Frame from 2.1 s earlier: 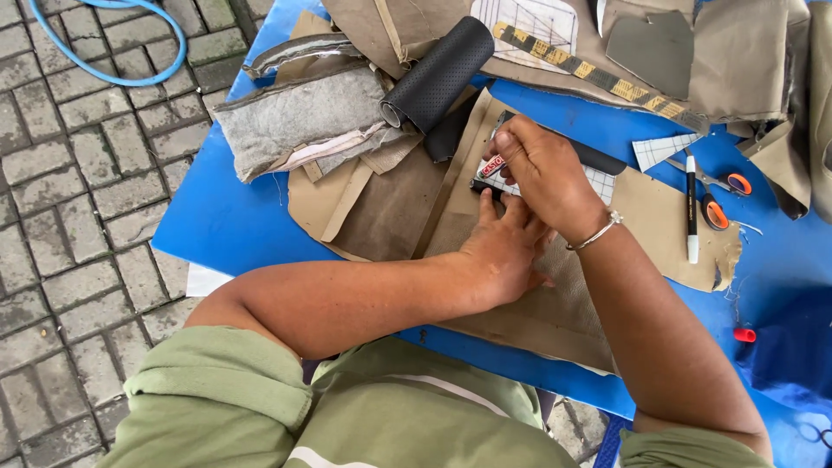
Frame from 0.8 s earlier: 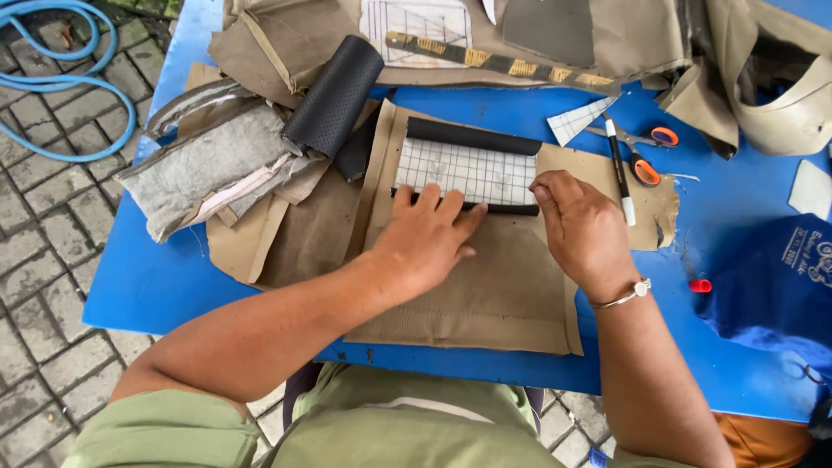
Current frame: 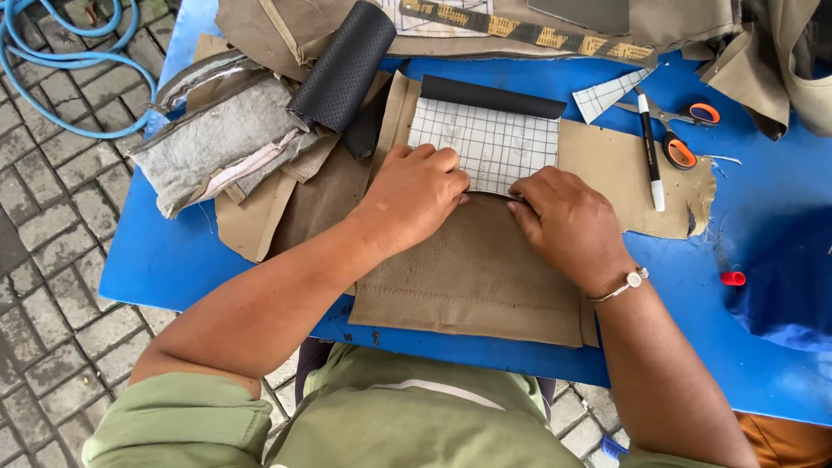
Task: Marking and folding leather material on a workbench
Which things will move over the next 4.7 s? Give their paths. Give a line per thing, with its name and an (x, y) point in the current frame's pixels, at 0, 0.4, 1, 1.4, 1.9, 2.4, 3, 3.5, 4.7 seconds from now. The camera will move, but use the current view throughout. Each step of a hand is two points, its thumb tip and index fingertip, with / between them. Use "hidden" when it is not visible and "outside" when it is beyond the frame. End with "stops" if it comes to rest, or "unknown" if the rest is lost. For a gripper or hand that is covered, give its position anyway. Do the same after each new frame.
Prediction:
left hand: (460, 198)/(458, 194) (469, 193)/(470, 188) (471, 182)/(476, 181) (485, 207)/(489, 206) (471, 203)/(478, 195) (474, 202)/(480, 195) (484, 215)/(493, 194) (463, 186)/(464, 186) (464, 181)/(466, 173)
right hand: (515, 201)/(517, 193) (515, 196)/(516, 194) (515, 192)/(510, 191) (516, 192)/(515, 195) (516, 193)/(510, 188) (529, 195)/(527, 188) (535, 194)/(533, 186) (517, 199)/(518, 187) (510, 195)/(507, 187)

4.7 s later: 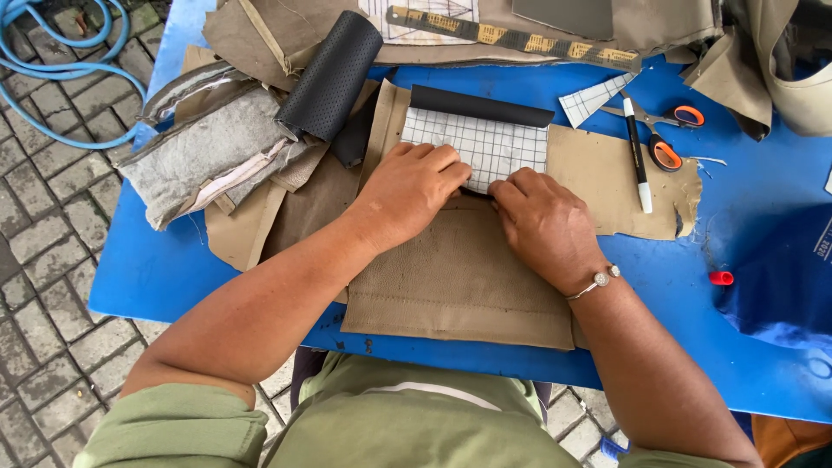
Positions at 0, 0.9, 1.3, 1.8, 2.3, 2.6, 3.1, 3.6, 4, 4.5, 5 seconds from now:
left hand: (454, 188)/(456, 180) (457, 186)/(454, 182) (449, 187)/(451, 182) (450, 183)/(444, 177) (446, 179)/(451, 169) (446, 188)/(446, 175) (451, 193)/(449, 182) (449, 192)/(464, 182) (448, 192)/(447, 196) (454, 185)/(450, 189) (450, 176)/(449, 184)
right hand: (499, 201)/(496, 192) (507, 196)/(507, 198) (504, 194)/(504, 196) (507, 192)/(503, 188) (511, 190)/(500, 188) (502, 196)/(504, 192) (502, 197)/(502, 194) (503, 199)/(499, 200) (502, 199)/(500, 198) (512, 200)/(506, 199) (513, 189)/(504, 195)

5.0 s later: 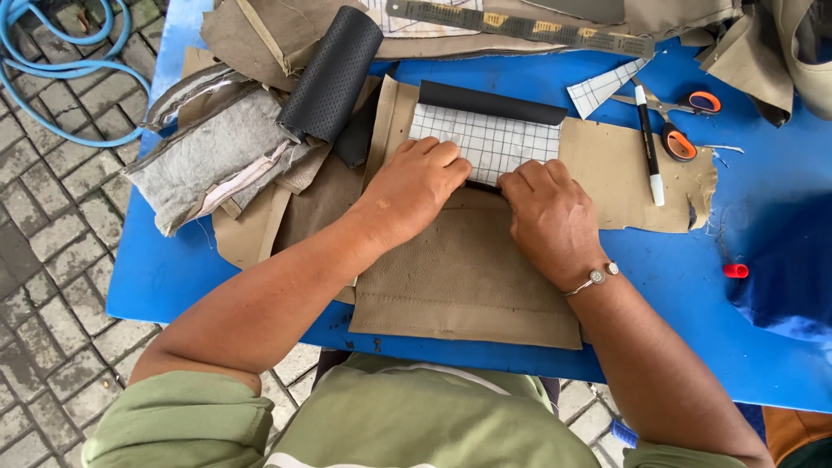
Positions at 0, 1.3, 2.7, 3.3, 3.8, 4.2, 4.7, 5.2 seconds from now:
left hand: (454, 174)/(454, 181) (446, 181)/(448, 177) (443, 180)/(452, 179) (468, 192)/(462, 187) (460, 177)/(462, 179) (465, 174)/(467, 182) (466, 181)/(462, 188) (461, 181)/(469, 185)
right hand: (519, 186)/(510, 192) (530, 195)/(530, 180) (525, 193)/(529, 189) (508, 199)/(510, 189) (508, 191)/(508, 186) stops

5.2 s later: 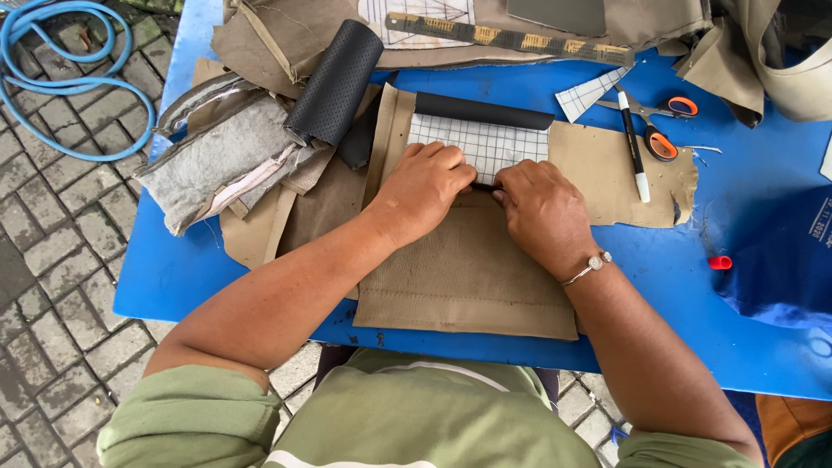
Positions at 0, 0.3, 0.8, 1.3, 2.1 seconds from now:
left hand: (459, 181)/(466, 185) (464, 179)/(464, 186) (458, 177)/(464, 182) (459, 177)/(465, 178) (447, 174)/(451, 176)
right hand: (500, 190)/(503, 187) (500, 190)/(502, 186) (500, 186)/(502, 185) (500, 186)/(503, 181) (519, 187)/(520, 183)

